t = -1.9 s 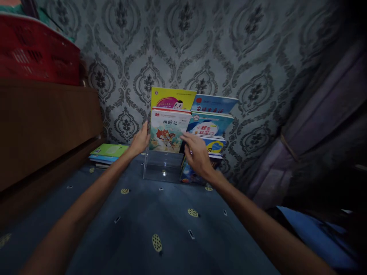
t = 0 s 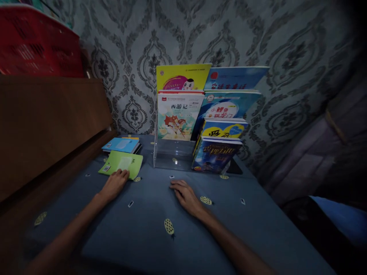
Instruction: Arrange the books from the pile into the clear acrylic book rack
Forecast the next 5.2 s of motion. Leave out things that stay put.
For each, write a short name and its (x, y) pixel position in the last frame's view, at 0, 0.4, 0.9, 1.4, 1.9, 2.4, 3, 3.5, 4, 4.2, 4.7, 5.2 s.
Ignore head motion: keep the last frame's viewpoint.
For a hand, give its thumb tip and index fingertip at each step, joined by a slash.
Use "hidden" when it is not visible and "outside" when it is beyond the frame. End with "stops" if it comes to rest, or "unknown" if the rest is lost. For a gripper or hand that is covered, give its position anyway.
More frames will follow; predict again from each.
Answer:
small green book with a boy playing guitar on the cover: (122, 164) (134, 183) (148, 193) (148, 193) (147, 193) (149, 194) (159, 200) stops
left hand: (125, 177)/(128, 174) (148, 198)/(151, 193) (161, 207)/(167, 197) (136, 181)/(140, 176) (136, 182)/(141, 176) (138, 183)/(140, 179) (149, 189)/(150, 188) (156, 178)/(160, 174) (156, 178)/(160, 174) (156, 177)/(160, 175) (155, 177)/(159, 174) (155, 180)/(160, 176)
right hand: (175, 190)/(169, 188) (174, 188)/(167, 184) (170, 195)/(163, 187) (160, 197)/(155, 189) (156, 192)/(158, 179) (169, 214)/(165, 191) (179, 191)/(171, 184) (166, 196)/(163, 185) (164, 191)/(167, 179) (150, 201)/(151, 185) (157, 252)/(149, 224) (176, 204)/(170, 190)

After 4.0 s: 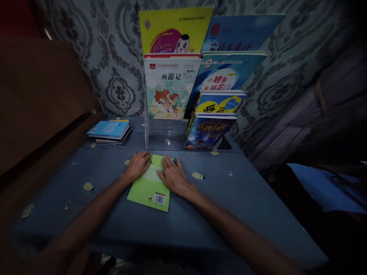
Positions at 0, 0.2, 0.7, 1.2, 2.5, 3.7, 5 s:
left hand: (149, 160)/(153, 156) (149, 159)/(153, 156) (148, 159)/(152, 156) (148, 162)/(153, 158) (152, 211)/(164, 195) (138, 172)/(145, 162) (162, 221)/(181, 219)
right hand: (157, 172)/(160, 160) (144, 182)/(145, 167) (154, 226)/(144, 203) (169, 182)/(164, 170) (184, 183)/(178, 183) (148, 181)/(141, 172) (165, 170)/(161, 162)

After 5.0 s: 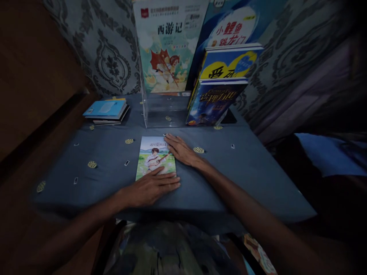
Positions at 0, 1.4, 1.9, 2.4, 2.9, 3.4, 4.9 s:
small green book with a boy playing guitar on the cover: (157, 160) (155, 161) (154, 161) (157, 160) (153, 153) stops
left hand: (164, 190)/(182, 187) (134, 187)/(146, 182) (135, 187)/(148, 179) (136, 185)/(148, 172) (138, 159)/(145, 154) (165, 156)/(161, 157) (155, 176)/(157, 163)
right hand: (167, 146)/(162, 139) (142, 163)/(141, 150) (159, 174)/(158, 155) (166, 152)/(165, 140) (178, 139)/(173, 137) (182, 136)/(175, 137) (167, 144)/(162, 138)

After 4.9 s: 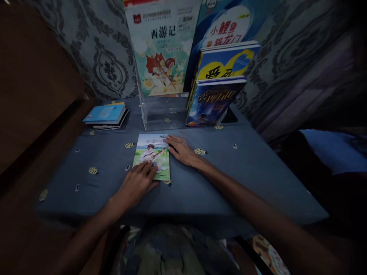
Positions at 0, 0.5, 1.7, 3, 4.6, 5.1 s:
small green book with a boy playing guitar on the cover: (152, 156) (151, 157) (153, 158) (151, 156) (156, 136) (156, 136)
left hand: (156, 180)/(157, 168) (155, 178)/(157, 171) (143, 143)/(145, 137) (141, 140)/(141, 141) unknown
right hand: (167, 147)/(162, 141) (162, 164)/(156, 154) (161, 147)/(159, 137) (163, 181)/(161, 148) (168, 148)/(165, 139) (168, 147)/(165, 139)

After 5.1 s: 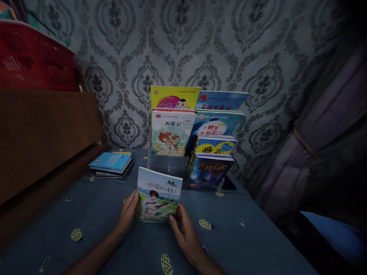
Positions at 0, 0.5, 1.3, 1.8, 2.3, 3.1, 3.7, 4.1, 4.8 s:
small green book with a boy playing guitar on the cover: (158, 196) (158, 196) (161, 186) (172, 145) (166, 148) (167, 150) stops
left hand: (137, 192)/(141, 189) (138, 192)/(142, 188) (140, 182)/(143, 187) (153, 143)/(153, 149) (150, 144)/(151, 150) (151, 145)/(150, 149) (151, 145)/(147, 152) (150, 146)/(148, 152) (140, 159)/(139, 162)
right hand: (171, 214)/(167, 202) (171, 214)/(168, 202) (178, 194)/(172, 186) (187, 150)/(183, 143) (178, 154)/(174, 147) (174, 159)/(179, 147) (175, 161)/(180, 146) (176, 163)/(180, 149) (177, 175)/(179, 159)

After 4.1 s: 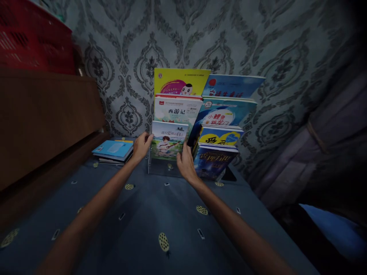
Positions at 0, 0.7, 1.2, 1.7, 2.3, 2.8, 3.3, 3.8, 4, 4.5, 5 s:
small light blue book: (113, 148) (113, 148) (112, 150) (111, 155) (119, 186) (136, 205) (139, 206) (150, 210) (151, 211) (152, 212) (154, 213)
left hand: (152, 135)/(150, 141) (142, 148)/(141, 150) (130, 158)/(123, 153) (117, 167)/(119, 161) (126, 206)/(133, 198) (160, 235)/(165, 220) (126, 189)/(127, 178) (134, 196)/(135, 184) (135, 196)/(137, 185) (135, 196)/(136, 185) (140, 198)/(145, 189)
right hand: (178, 152)/(182, 138) (178, 163)/(181, 149) (168, 196)/(162, 185) (168, 199)/(160, 190) (166, 200)/(159, 192) (160, 208)/(155, 197) (159, 209)/(155, 197) (154, 213)/(151, 198) (143, 219)/(139, 202) (158, 211)/(158, 194) (174, 201)/(167, 189)

